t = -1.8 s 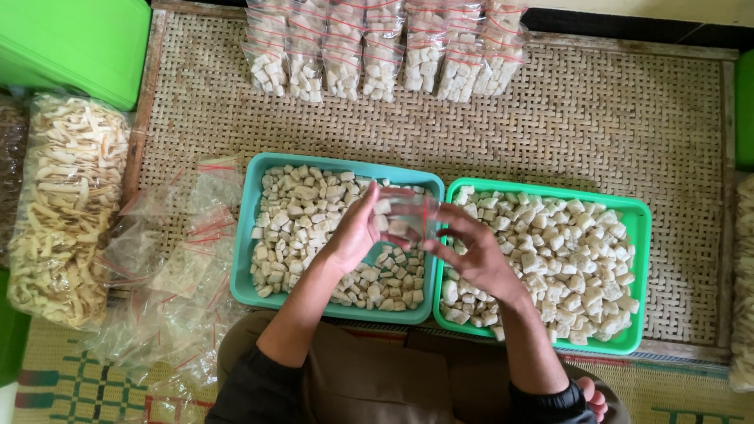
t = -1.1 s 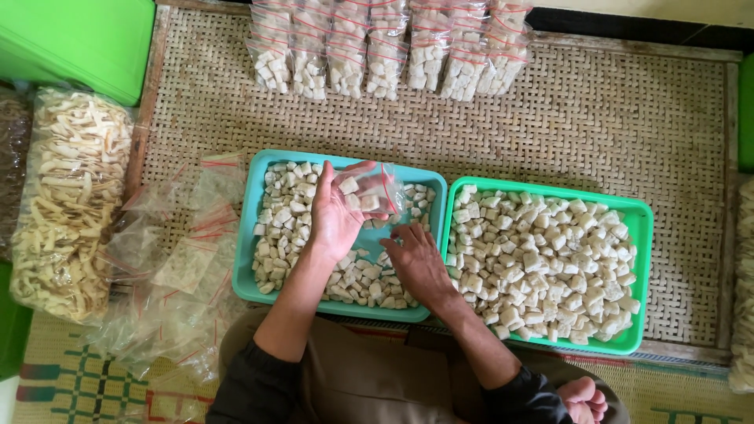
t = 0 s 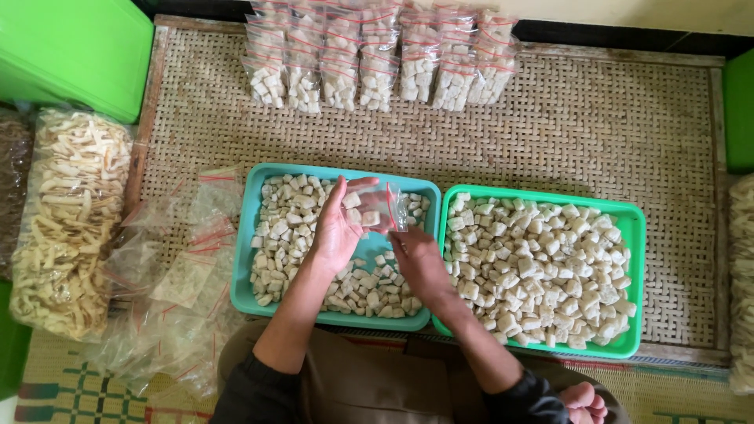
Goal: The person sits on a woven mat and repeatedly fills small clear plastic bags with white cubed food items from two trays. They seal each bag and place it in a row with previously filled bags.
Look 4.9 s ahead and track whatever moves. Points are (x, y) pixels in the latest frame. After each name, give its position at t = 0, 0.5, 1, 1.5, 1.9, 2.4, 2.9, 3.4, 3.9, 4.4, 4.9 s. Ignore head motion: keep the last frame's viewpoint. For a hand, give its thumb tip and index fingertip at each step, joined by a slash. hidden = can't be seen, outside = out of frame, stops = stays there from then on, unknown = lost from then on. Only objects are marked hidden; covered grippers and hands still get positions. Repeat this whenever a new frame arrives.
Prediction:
small clear zip bag with red seal: (375, 210) (399, 224) (405, 226) (403, 224) (403, 223) (402, 225) (405, 227) (387, 214) (358, 200) (367, 204) (392, 219)
white food cube: hidden hidden hidden hidden hidden hidden hidden hidden hidden (396, 258) (427, 217)
left hand: (341, 178)/(377, 179) (375, 191)/(404, 197) (397, 205)/(411, 211) (390, 199)/(411, 204) (393, 195)/(410, 217) (385, 202)/(398, 229) (402, 213)/(416, 208) (383, 203)/(393, 197) (321, 174)/(357, 178) (342, 180)/(369, 182) (388, 206)/(395, 199)
right hand: (390, 244)/(388, 241) (440, 225)/(439, 222) (440, 216)/(427, 217) (415, 244)/(418, 230) (430, 237)/(424, 230) (429, 247)/(411, 221) (423, 244)/(411, 222) (433, 230)/(422, 216) (386, 261)/(383, 250) (384, 260)/(383, 255) (422, 223)/(434, 218)

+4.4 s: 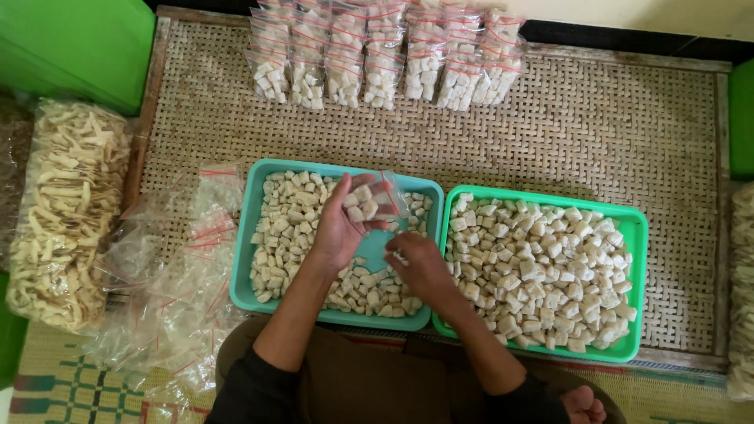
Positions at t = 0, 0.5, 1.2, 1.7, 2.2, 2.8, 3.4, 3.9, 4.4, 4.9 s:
small clear zip bag with red seal: (371, 200) (396, 216) (402, 224) (380, 209) (353, 189) (350, 189) (359, 193) (394, 216) stops
white food cube: (398, 256) (432, 215) hidden hidden hidden hidden hidden hidden hidden hidden
left hand: (346, 176)/(374, 178) (392, 203)/(400, 196) (409, 215)/(410, 207) (372, 184)/(386, 187) (327, 166)/(348, 168) (324, 165)/(347, 166) (333, 169)/(357, 170) (381, 188)/(399, 191) (409, 209)/(412, 201) (417, 225)/(412, 198)
right hand: (386, 257)/(386, 252) (427, 221)/(439, 215) (407, 253)/(419, 223) (429, 232)/(433, 206) (377, 265)/(372, 257) (372, 279)/(376, 270) (366, 268)/(364, 261) (431, 224)/(440, 215) (435, 221)/(440, 219) (424, 228)/(422, 223)

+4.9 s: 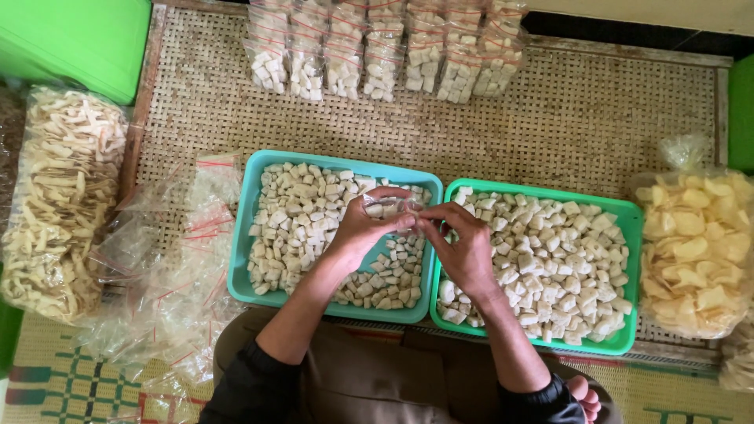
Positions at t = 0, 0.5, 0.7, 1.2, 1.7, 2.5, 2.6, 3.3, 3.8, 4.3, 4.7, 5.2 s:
small clear zip bag with red seal: (397, 212) (399, 226) (399, 235) (391, 232) (399, 238) (395, 244) (398, 242) (391, 252) (387, 255) (392, 239) stops
white food cube: (413, 212) (419, 212) (410, 221) (404, 225) (411, 219) hidden hidden hidden hidden hidden hidden hidden
left hand: (416, 219)/(411, 192) (400, 200)/(407, 198) (401, 214)/(406, 208) (401, 207)/(404, 207) (394, 221)/(408, 212) (403, 241)/(406, 240) (401, 244)/(407, 242) (398, 236)/(401, 235) (397, 240)/(402, 241) (394, 228)/(400, 229) (398, 217)/(402, 217) (399, 208)/(411, 211)
right hand: (423, 222)/(421, 217) (428, 223)/(428, 212) (422, 228)/(411, 217) (412, 237)/(407, 221) (418, 227)/(410, 214) (413, 242)/(403, 228) (419, 239)/(408, 222) (410, 248)/(408, 223) (405, 255)/(402, 247) (411, 239)/(409, 229) (408, 234)/(407, 225) (406, 231)/(406, 227)

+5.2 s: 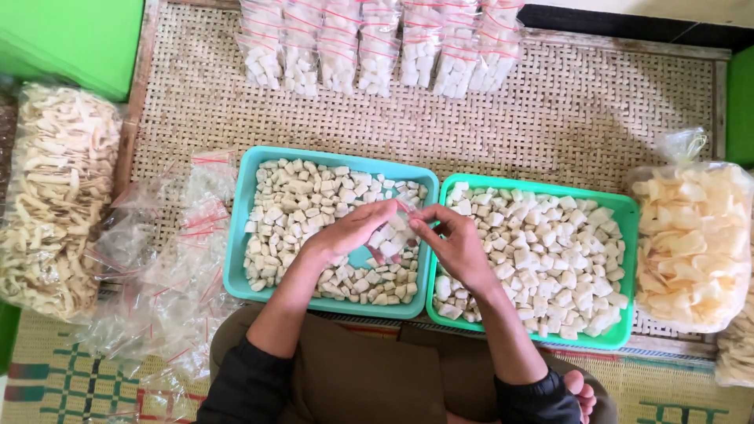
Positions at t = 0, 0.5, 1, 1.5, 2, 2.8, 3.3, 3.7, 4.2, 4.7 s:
small clear zip bag with red seal: (391, 233) (362, 184) (354, 179) (364, 188) (376, 204) (394, 230) (386, 229) (387, 233) (389, 232) (397, 230)
left hand: (399, 203)/(411, 206) (332, 154)/(378, 166) (322, 155)/(372, 171) (331, 149)/(375, 183) (365, 176)/(390, 187) (402, 218)/(415, 211) (408, 217)/(415, 201) (407, 220)/(415, 211) (406, 225)/(410, 214) (401, 218)/(405, 216)
right hand: (407, 226)/(406, 222) (397, 233)/(395, 219) (394, 235)/(389, 223) (394, 235)/(385, 226) (398, 222)/(403, 215) (416, 221)/(425, 216) (409, 241)/(412, 225) (407, 233)/(405, 223) (411, 228)/(411, 225) (422, 215)/(428, 200)

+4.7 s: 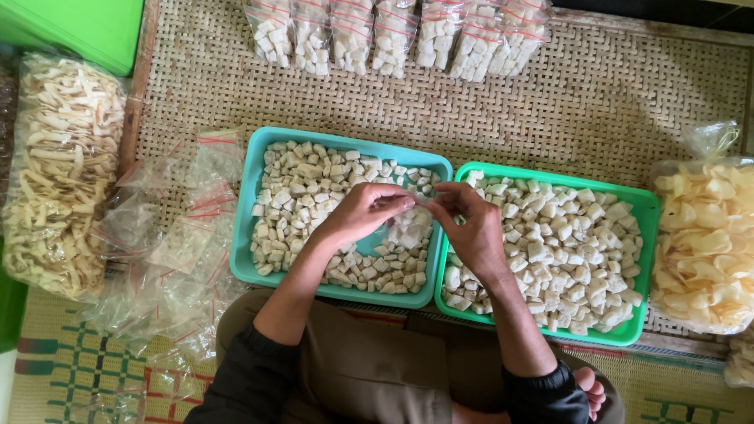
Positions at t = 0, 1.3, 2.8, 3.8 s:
small clear zip bag with red seal: (409, 221) (419, 121) (404, 91) (402, 8)
left hand: (410, 207)/(414, 206) (389, 193)/(393, 196) (401, 226)/(403, 225) (347, 135)/(349, 126)
right hand: (432, 205)/(438, 189) (433, 106)/(433, 106) (391, 107)/(417, 92) (414, 213)/(421, 203)

